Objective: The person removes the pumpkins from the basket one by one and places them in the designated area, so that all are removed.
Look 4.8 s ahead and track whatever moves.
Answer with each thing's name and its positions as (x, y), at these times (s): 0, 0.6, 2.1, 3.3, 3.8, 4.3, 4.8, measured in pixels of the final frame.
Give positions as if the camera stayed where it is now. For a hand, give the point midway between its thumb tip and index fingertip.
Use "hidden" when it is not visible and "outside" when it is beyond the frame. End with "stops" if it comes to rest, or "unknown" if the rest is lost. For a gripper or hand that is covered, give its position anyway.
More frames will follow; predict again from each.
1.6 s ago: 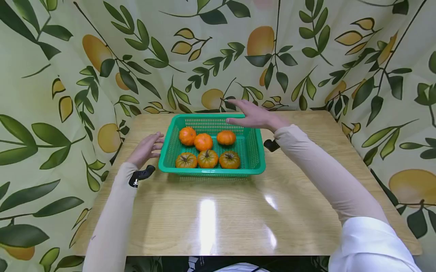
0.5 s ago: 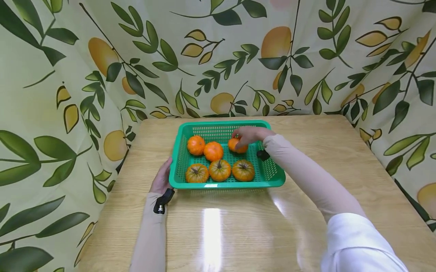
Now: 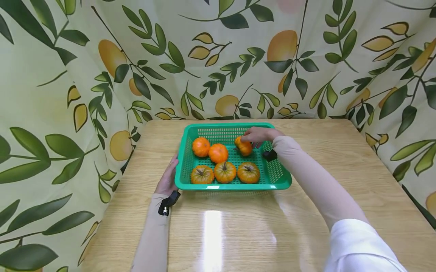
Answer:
small orange pumpkin: (244, 146) (245, 147) (241, 148) (265, 131) (279, 129) (294, 128) (300, 132)
left hand: (181, 155) (179, 157) (182, 159) (187, 161) stops
right hand: (244, 138) (248, 140) (238, 149) (262, 131) (275, 127) (289, 126) (296, 129)

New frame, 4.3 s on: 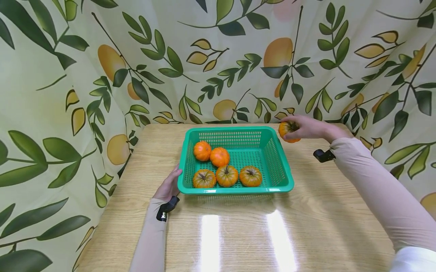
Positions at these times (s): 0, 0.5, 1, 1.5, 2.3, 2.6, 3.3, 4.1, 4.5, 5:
small orange pumpkin: (290, 131) (296, 136) (297, 141) (296, 148) (294, 151) stops
right hand: (285, 130) (292, 133) (294, 139) (293, 144) (292, 148) (292, 148) (290, 140) (265, 113) (245, 116) (232, 125)

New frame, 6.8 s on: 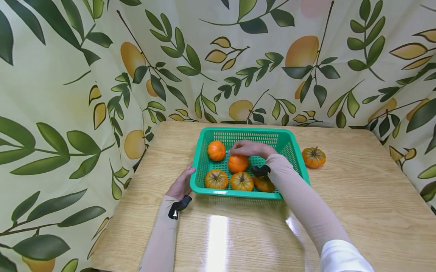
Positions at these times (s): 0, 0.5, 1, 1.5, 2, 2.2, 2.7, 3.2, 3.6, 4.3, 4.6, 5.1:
small bright orange pumpkin: (238, 163) (246, 164) (240, 161) (241, 155) (247, 150) (252, 150) (264, 143) (278, 138) (290, 132) (307, 129) (312, 128) (327, 129)
right hand: (233, 156) (236, 163) (232, 162) (238, 156) (243, 152) (248, 152) (261, 145) (275, 137) (287, 131) (304, 127) (310, 126) (326, 126)

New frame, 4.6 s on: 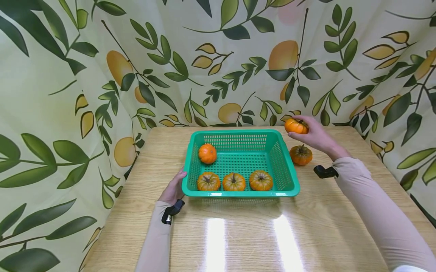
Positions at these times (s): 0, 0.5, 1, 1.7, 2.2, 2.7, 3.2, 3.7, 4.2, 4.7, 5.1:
small bright orange pumpkin: (296, 127) (310, 127) (325, 131) (331, 139) (333, 145) (330, 149) (327, 152) (325, 153) (324, 154) (327, 154) (330, 156)
right hand: (294, 125) (308, 124) (323, 126) (329, 135) (333, 139) (329, 144) (327, 150) (325, 151) (325, 150) (326, 151) (327, 146)

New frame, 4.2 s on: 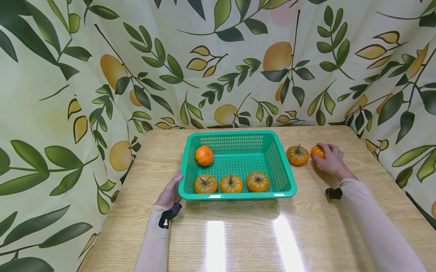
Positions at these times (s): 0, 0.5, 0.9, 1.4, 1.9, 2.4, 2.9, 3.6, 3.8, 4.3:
right hand: (321, 150) (322, 151) (323, 145) (325, 128) (316, 122) (303, 121) (283, 128) (269, 142) (266, 147) (257, 158)

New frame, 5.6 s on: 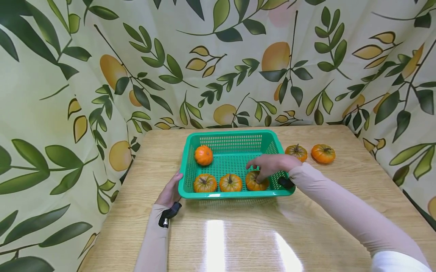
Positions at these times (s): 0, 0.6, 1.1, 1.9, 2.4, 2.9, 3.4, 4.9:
yellow-orange ribbed pumpkin: (257, 181) (253, 177) (251, 178) (251, 162) (257, 151) (266, 147) (280, 144) (318, 140)
right hand: (253, 177) (248, 172) (246, 176) (246, 158) (254, 146) (263, 141) (278, 137) (320, 132)

